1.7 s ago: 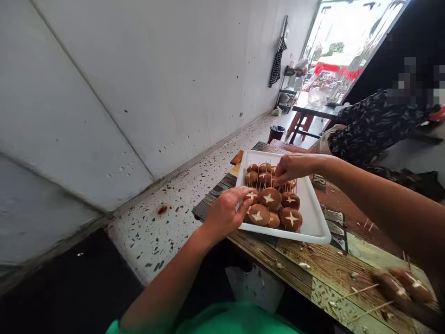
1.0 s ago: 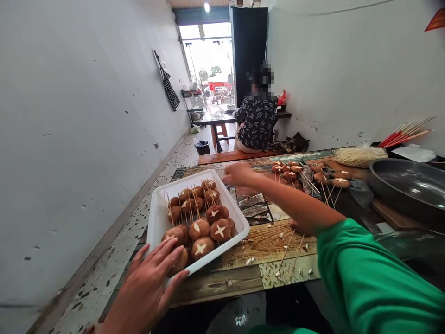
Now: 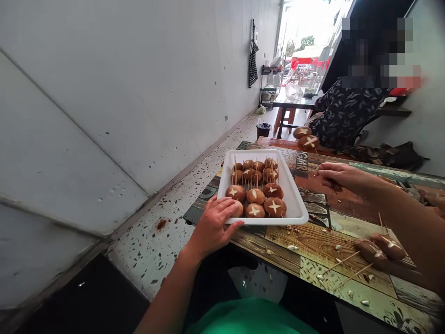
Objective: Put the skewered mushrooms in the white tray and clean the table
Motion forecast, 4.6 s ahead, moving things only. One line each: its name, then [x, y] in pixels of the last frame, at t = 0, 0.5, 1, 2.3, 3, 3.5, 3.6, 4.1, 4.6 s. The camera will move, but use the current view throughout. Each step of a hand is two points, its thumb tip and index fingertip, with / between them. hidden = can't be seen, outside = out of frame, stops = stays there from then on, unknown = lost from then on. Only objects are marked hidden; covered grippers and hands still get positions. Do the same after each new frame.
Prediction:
mushroom skewer: [306, 140] [244, 182] [211, 174] [242, 187] [244, 200] [235, 201] stops
mushroom skewer: hidden hidden hidden [337, 186] [328, 204] [336, 209] [333, 208] [322, 205] [329, 241]
left hand: [241, 221]/[240, 207] [234, 197]/[227, 174] [220, 183]/[205, 165] [253, 189]/[236, 188] [257, 202]/[259, 195] [341, 239]/[339, 223] [340, 237]/[336, 219] [328, 217]/[312, 207] [319, 252]/[317, 238]
right hand: [319, 170]/[319, 177] [286, 171]/[297, 178] [270, 136]/[267, 138] [349, 215]/[355, 214] [325, 241]/[321, 231] outside outside outside outside

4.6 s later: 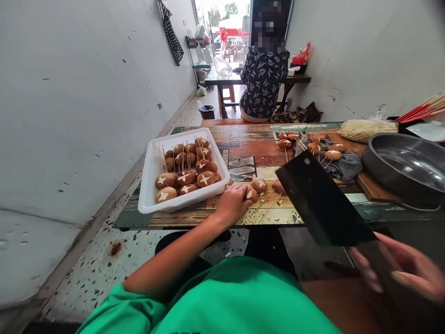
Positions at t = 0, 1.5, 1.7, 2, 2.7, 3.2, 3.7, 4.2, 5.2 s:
black cleaver: [334, 213] [286, 206] [284, 204] [284, 195] [264, 223] [262, 223] [258, 219] [273, 213] [285, 205]
mushroom skewer: [254, 189] [244, 192] [244, 192] [244, 191] [253, 189] [254, 189] [251, 191] [248, 193] [248, 194]
left hand: [249, 200]/[247, 190] [241, 197]/[244, 190] [240, 197]/[244, 190] [241, 198]/[244, 191] [241, 204]/[247, 204] [241, 205]/[248, 203] unknown
right hand: [364, 255]/[345, 256] [302, 214]/[314, 230] [297, 208]/[307, 222] [299, 212]/[305, 222] [289, 265]/[278, 235] [283, 266]/[276, 239] [278, 258]/[272, 235] [292, 240]/[283, 232] [304, 209]/[307, 222]

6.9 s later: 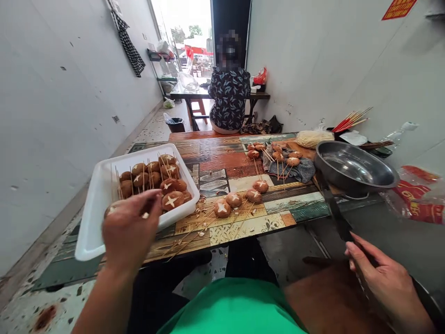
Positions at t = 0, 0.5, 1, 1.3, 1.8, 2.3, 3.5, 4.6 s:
black cleaver: [339, 218] [320, 220] [305, 192] [306, 188] [292, 184] hidden hidden hidden
mushroom skewer: [228, 204] [230, 203] [231, 202] [228, 204] [228, 203] [216, 223] [151, 196] [166, 194]
left hand: [166, 198]/[163, 194] [217, 193]/[218, 198] [218, 196]/[221, 200] [218, 218]/[217, 209] [215, 221]/[212, 222] [185, 234]/[184, 236] [152, 211]/[156, 196] [91, 235]/[90, 221]
right hand: [347, 243]/[348, 237] [328, 243]/[325, 233] [305, 200]/[307, 198] [298, 197]/[300, 197] [256, 213]/[255, 213] [232, 243]/[223, 202] [159, 191]/[179, 187] [260, 187]/[254, 181]

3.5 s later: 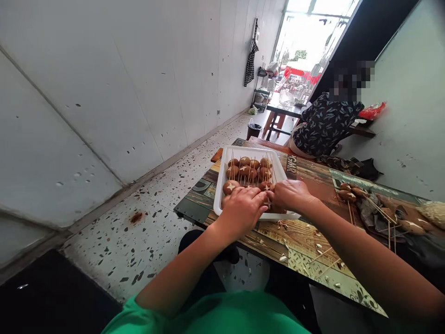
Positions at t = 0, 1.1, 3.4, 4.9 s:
mushroom skewer: [267, 194] [284, 201] hidden hidden
mushroom skewer: hidden [363, 239] [252, 195] hidden
mushroom skewer: [356, 191] [356, 191] hidden [279, 199]
mushroom skewer: [417, 226] [417, 226] hidden [430, 227]
left hand: [267, 208]/[267, 196] [234, 203]/[233, 192] [255, 209]/[256, 196] [251, 186]/[250, 182]
right hand: [267, 191]/[277, 195] [362, 244]/[354, 231] unknown

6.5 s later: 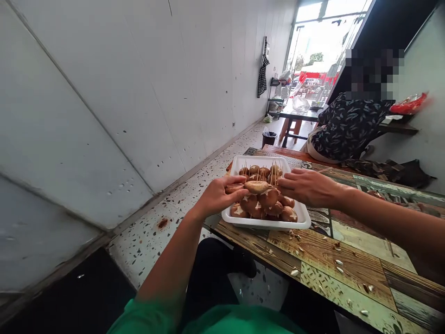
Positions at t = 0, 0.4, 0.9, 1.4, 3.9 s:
mushroom skewer: [263, 191] [252, 177] [232, 176] [242, 180] [240, 192]
mushroom skewer: [377, 202] [377, 202] [377, 202] [377, 202] [370, 161]
left hand: [250, 193]/[247, 179] [244, 186]/[240, 181] [231, 179]/[232, 180] [232, 173]/[249, 181] [232, 198]/[224, 183]
right hand: [283, 192]/[281, 193] [273, 165]/[264, 168] [270, 173]/[259, 179] [242, 158]/[248, 166] [373, 186]/[363, 200]

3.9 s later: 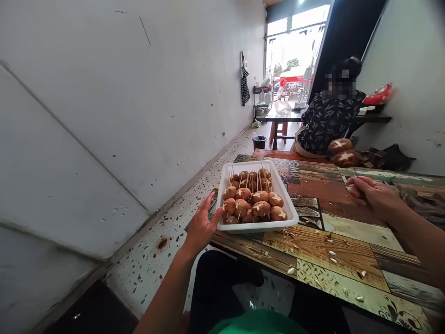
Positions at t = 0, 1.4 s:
mushroom skewer: [344, 153] [251, 206]
left hand: [221, 207]/[214, 193] [220, 214]/[225, 208]
right hand: [350, 176]/[345, 190] [264, 171]/[267, 166]

